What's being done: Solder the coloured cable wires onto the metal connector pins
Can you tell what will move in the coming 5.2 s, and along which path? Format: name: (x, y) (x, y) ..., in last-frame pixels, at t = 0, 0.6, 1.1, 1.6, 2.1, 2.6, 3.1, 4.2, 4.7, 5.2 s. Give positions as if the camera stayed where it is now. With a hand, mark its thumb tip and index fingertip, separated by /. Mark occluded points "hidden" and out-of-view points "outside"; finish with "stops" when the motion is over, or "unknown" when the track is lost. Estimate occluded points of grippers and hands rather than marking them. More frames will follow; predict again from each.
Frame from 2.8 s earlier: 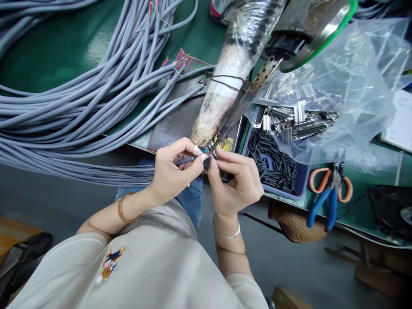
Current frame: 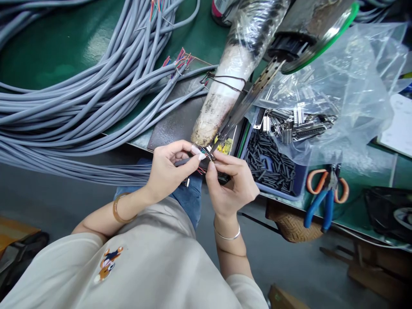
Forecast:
grey cable with coloured wires: (183, 161) (183, 161) (184, 160) (184, 161) (183, 163) (184, 169) (179, 188) (183, 183) (183, 170) (184, 165)
metal pin connector: (209, 154) (208, 155) (210, 152) (209, 154) (208, 156) (208, 159) (215, 181) (206, 172) (204, 160) (206, 157)
left hand: (206, 158)/(199, 158) (202, 159)/(200, 160) (204, 157)/(200, 159) (203, 157)/(200, 160) (202, 160)/(201, 161) (205, 168)/(200, 167) (201, 197)/(207, 191) (202, 185)/(199, 186) (204, 174)/(188, 168) (208, 167)/(191, 163)
right hand: (207, 164)/(211, 167) (207, 164)/(210, 169) (208, 160)/(210, 164) (206, 162)/(210, 165) (206, 164)/(210, 172) (211, 175)/(215, 180) (222, 175)/(226, 180) (222, 184)/(219, 190) (210, 178)/(211, 180) (211, 170)/(213, 175)

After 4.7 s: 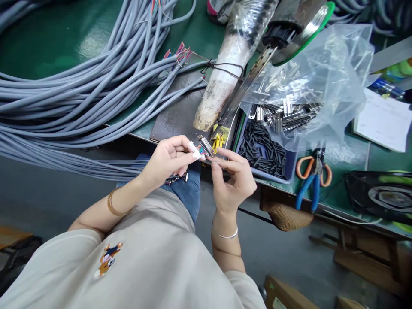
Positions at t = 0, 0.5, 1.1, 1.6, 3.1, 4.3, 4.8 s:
grey cable with coloured wires: (187, 155) (188, 150) (186, 148) (186, 149) (186, 148) (186, 147) (185, 152)
metal pin connector: (207, 146) (207, 144) (210, 143) (211, 141) (210, 140) (211, 138) (207, 141)
left hand: (208, 157)/(191, 154) (212, 149)/(193, 150) (202, 146)/(197, 149) (202, 145)/(197, 148) (203, 146)/(197, 148) (205, 142)/(199, 146) (201, 148)/(198, 151)
right hand: (212, 163)/(213, 164) (212, 156)/(214, 160) (210, 156)/(213, 160) (213, 153)/(215, 157) (212, 151)/(214, 155) (209, 146)/(212, 150) (208, 153)/(210, 157)

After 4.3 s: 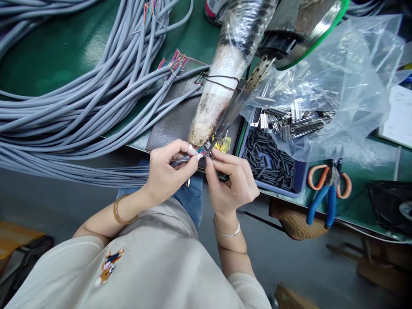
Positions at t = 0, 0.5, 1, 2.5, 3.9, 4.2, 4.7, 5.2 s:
grey cable with coloured wires: (181, 160) (180, 165) (181, 178) (181, 176) (181, 178) (177, 172) (181, 166) (183, 162)
metal pin connector: (207, 150) (203, 154) (210, 172) (210, 166) (204, 165) (200, 163) (203, 155) (209, 151)
left hand: (200, 155)/(194, 159) (197, 161)/(194, 164) (190, 186)/(202, 180) (202, 174)/(202, 164) (196, 181)/(195, 183) (195, 177)/(187, 176) (199, 167)/(189, 167) (199, 158)/(193, 162)
right hand: (206, 159)/(208, 164) (205, 166)/(206, 171) (295, 193)/(278, 187) (214, 179)/(210, 178) (205, 181)/(202, 175) (243, 194)/(241, 189) (208, 168)/(211, 172) (210, 163)/(216, 167)

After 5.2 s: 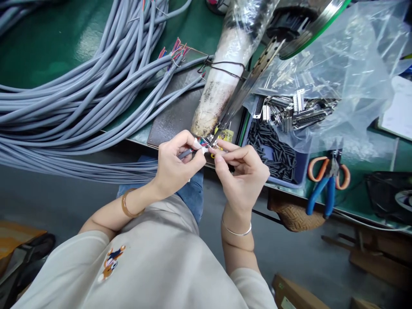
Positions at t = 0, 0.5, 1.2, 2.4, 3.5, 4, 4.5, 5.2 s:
grey cable with coloured wires: (185, 154) (185, 154) (187, 156) (181, 164) (182, 152) (188, 173) (148, 181) (148, 181)
metal pin connector: (212, 143) (209, 142) (211, 145) (209, 156) (212, 146) (211, 167) (179, 181) (179, 181)
grey cable with coloured wires: hidden hidden hidden hidden hidden hidden (163, 76) (134, 137)
left hand: (202, 151)/(196, 154) (206, 150)/(197, 153) (207, 154)/(198, 154) (202, 158)/(200, 161) (201, 149)/(201, 151) (203, 174)/(205, 176) (165, 108)/(169, 106) (137, 133)/(135, 134)
right hand: (213, 155)/(219, 159) (213, 152)/(216, 158) (215, 154)/(217, 162) (236, 163)/(239, 161) (211, 155)/(212, 158) (236, 161)/(240, 160) unknown

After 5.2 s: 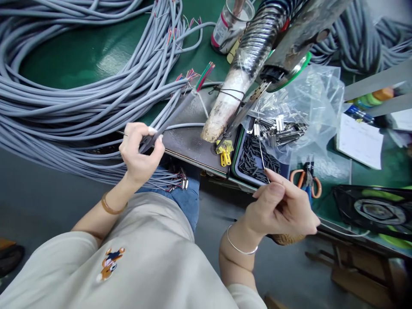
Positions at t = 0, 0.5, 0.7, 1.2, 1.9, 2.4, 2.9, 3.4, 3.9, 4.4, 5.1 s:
grey cable with coloured wires: (153, 137) (201, 170) (200, 167) (199, 169) (195, 164) (192, 164) (192, 165) (195, 167) (196, 169) (195, 167) (195, 165)
left hand: (156, 135)/(155, 135) (214, 178)/(213, 174) (215, 173)/(211, 168) (210, 173)/(208, 175) (216, 170)/(204, 166) (213, 164)/(203, 173) (213, 164)/(203, 174) (216, 168)/(204, 177) (219, 172)/(205, 179) (217, 169)/(202, 175) (215, 166)/(202, 172)
right hand: (271, 181)/(265, 170) (258, 170)/(244, 167) (225, 166)/(220, 168) (217, 169)/(213, 171) (221, 164)/(221, 154) (231, 164)/(225, 162) (223, 164)/(220, 161) (227, 164)/(222, 158) (223, 166)/(219, 161) (221, 173)/(219, 165) (219, 169)/(218, 161)

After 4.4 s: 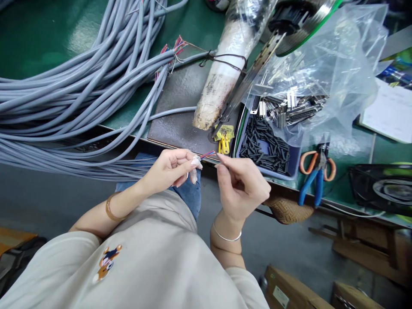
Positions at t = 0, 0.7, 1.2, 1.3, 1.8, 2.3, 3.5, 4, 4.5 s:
grey cable with coloured wires: (187, 160) (187, 159) (189, 160) (189, 160) (189, 164) (191, 160) (187, 165) (192, 190) (175, 151)
left hand: (210, 162)/(197, 169) (208, 159)/(197, 165) (212, 164)/(199, 158) (211, 165)/(199, 158) (208, 169)/(202, 163) (215, 171)/(203, 160) (206, 167)/(198, 165) (216, 203)/(206, 199) (193, 153)/(182, 148)
right hand: (218, 165)/(214, 156) (215, 161)/(213, 151) (212, 160)/(212, 163) (211, 160)/(210, 164) (211, 157)/(211, 162) (208, 162)/(206, 166) (217, 165)/(213, 166) (267, 165)/(273, 169) (283, 119)/(287, 123)

